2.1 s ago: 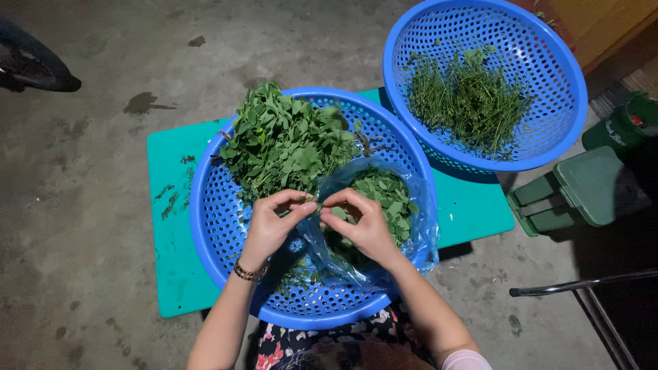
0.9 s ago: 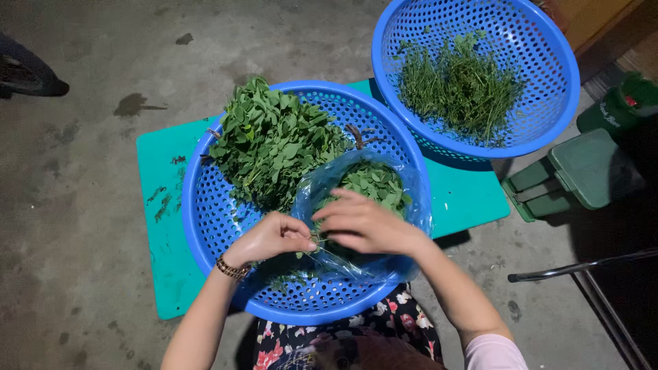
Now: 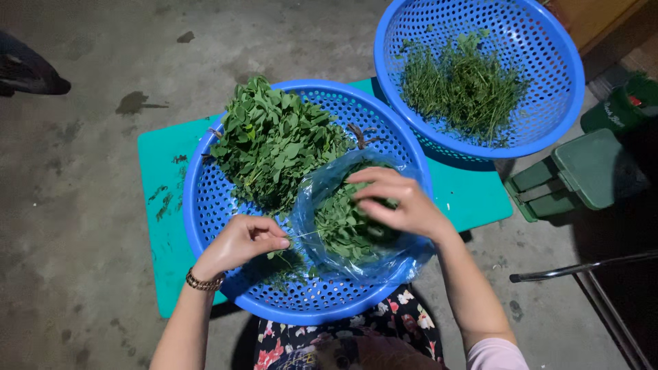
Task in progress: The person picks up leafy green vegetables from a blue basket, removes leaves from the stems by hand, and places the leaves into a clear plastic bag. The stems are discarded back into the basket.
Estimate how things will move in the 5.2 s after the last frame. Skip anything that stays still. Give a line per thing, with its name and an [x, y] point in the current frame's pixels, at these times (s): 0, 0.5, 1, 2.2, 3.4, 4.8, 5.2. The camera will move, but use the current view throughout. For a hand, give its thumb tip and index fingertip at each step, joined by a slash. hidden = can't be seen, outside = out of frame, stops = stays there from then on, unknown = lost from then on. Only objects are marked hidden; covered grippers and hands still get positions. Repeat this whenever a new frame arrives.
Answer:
leafy green sprig: [293, 245] [297, 244] [276, 271] hidden hidden hidden hidden
leafy green sprig: hidden hidden hidden hidden [251, 133] [337, 136] [362, 163]
left hand: [285, 245]/[282, 244] [280, 248]/[275, 251] [256, 273]/[259, 266] [263, 175]/[253, 174] [224, 161]/[223, 159] [290, 187]/[295, 180] [309, 203]/[309, 199]
right hand: [364, 207]/[357, 197] [344, 242]/[350, 237] [366, 198]/[364, 183] [373, 213]/[375, 192] [367, 218]/[380, 221] [329, 185]/[335, 164] [317, 199]/[323, 189]

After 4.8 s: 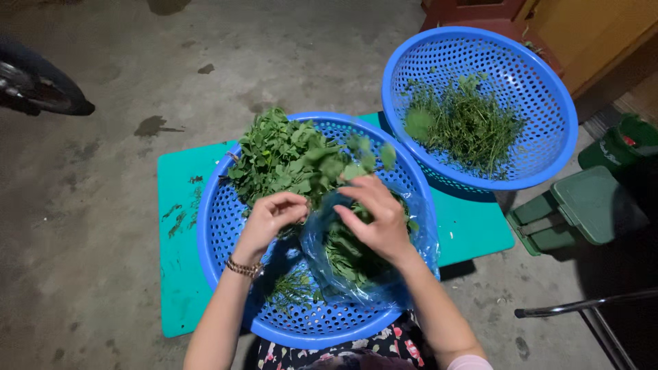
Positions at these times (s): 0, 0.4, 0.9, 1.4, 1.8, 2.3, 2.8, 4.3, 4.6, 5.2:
leafy green sprig: [347, 164] [370, 190] [326, 200] [341, 218] [363, 208] [332, 210] [323, 216] [275, 277] hidden hidden
left hand: [301, 210]/[305, 203] [318, 226]/[318, 222] [248, 223]/[246, 217] [276, 228]/[277, 218] [302, 222]/[303, 214] [267, 195]/[270, 193] [258, 191]/[262, 188] [244, 270]/[241, 268] [250, 244]/[246, 237] [224, 182]/[219, 184]
right hand: [339, 210]/[346, 190] [326, 222]/[332, 213] [393, 209]/[395, 207] [378, 223]/[379, 216] [338, 224]/[329, 214] [335, 233]/[339, 238] [369, 214]/[356, 197] [382, 209]/[382, 207] [374, 223]/[373, 213] [366, 232]/[366, 227]

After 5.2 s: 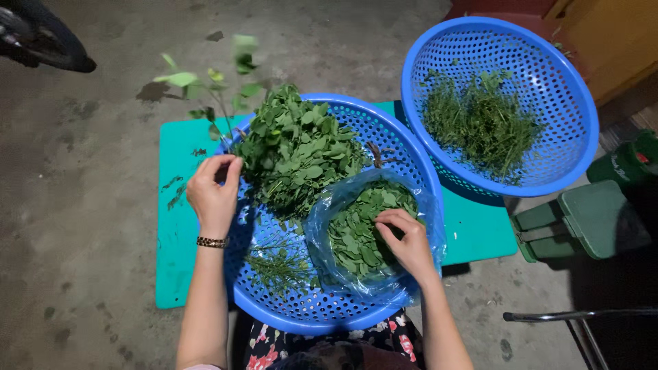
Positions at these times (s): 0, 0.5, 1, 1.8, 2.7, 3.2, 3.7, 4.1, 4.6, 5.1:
leafy green sprig: [218, 95] [332, 144] [385, 178] [350, 162] [356, 167] [367, 200] [356, 214] [361, 215] [368, 216] [337, 220]
left hand: [239, 161]/[233, 162] [305, 198]/[303, 195] [334, 213]/[329, 208] [331, 207]/[328, 204] [320, 208]/[318, 205] [331, 228]/[335, 236] [306, 253]/[307, 259] [299, 238]/[299, 233] [302, 238]/[301, 234] [270, 229]/[270, 225]
right hand: [379, 227]/[379, 221] [356, 217]/[357, 207] [338, 225]/[344, 215] [372, 228]/[373, 211] [387, 228]/[390, 223] [375, 224]/[373, 212] [395, 225]/[399, 217] [398, 223]/[394, 209] [361, 233]/[366, 228] [396, 219]/[400, 213]

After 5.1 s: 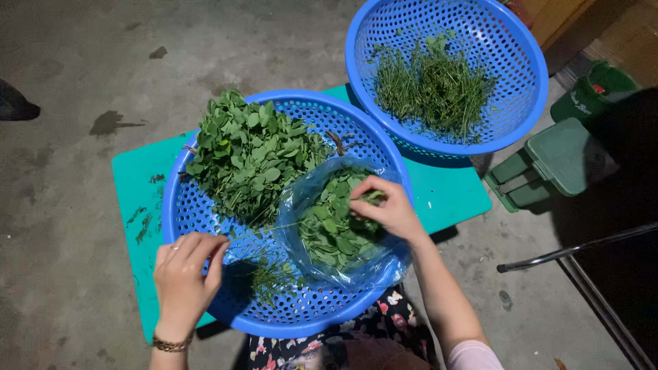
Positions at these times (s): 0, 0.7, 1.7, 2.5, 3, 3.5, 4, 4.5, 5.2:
leafy green sprig: [293, 221] [218, 245] hidden hidden hidden hidden hidden hidden hidden
leafy green sprig: hidden hidden hidden [240, 201] [314, 226] [297, 233] [256, 279] hidden hidden
left hand: [225, 246]/[223, 243] [178, 260]/[176, 254] [222, 220]/[216, 214] [209, 218]/[203, 215] [295, 233]/[290, 229] [267, 242]/[271, 239] [250, 288]/[243, 271] [234, 199]/[227, 193] [221, 195]/[219, 189]
right hand: [354, 205]/[357, 199] [369, 199]/[367, 196] [349, 209]/[345, 195] [348, 216]/[347, 209] [311, 239]/[298, 209] [333, 230]/[336, 225] [342, 204]/[340, 184] [350, 206]/[344, 190] [351, 215]/[344, 196]

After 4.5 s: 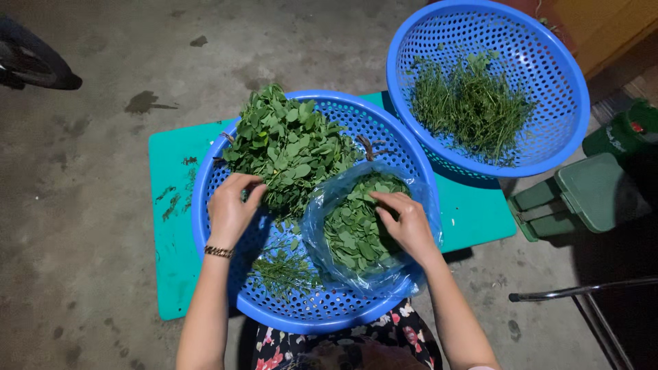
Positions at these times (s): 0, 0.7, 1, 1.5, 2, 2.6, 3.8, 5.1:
leafy green sprig: hidden [271, 131] [264, 142] [273, 155] [280, 162] [220, 177] [338, 218] [344, 234]
left hand: [265, 187]/[258, 180] [253, 181]/[252, 176] [250, 179]/[248, 177] [261, 193]/[254, 182] [243, 192]/[239, 187] [210, 199]/[207, 193] [304, 237]/[309, 229] [325, 239]/[321, 237]
right hand: [377, 209]/[373, 192] [376, 219]/[372, 199] [373, 217]/[370, 203] [374, 211]/[374, 201] [342, 213]/[339, 205] [299, 180]/[284, 161] [319, 237]/[319, 235] [352, 227]/[351, 218]

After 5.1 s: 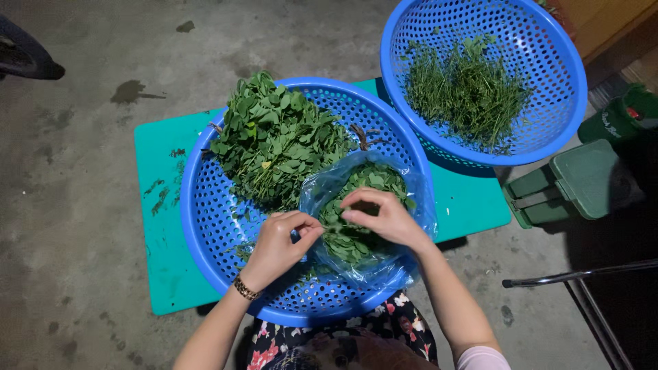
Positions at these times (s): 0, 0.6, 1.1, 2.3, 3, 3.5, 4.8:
leafy green sprig: [339, 226] [276, 261] hidden hidden hidden hidden hidden
leafy green sprig: hidden hidden hidden [356, 162] [376, 183] [336, 175] [311, 187]
left hand: [320, 232]/[316, 229] [258, 261]/[257, 259] [236, 232]/[233, 216] [301, 208]/[302, 198] [308, 215]/[313, 205] [275, 209]/[274, 203] [250, 228]/[255, 223]
right hand: [347, 218]/[346, 209] [376, 190]/[385, 196] [384, 204]/[384, 185] [355, 186]/[350, 171] [334, 211]/[339, 209] [368, 204]/[370, 192] [392, 196]/[391, 190]

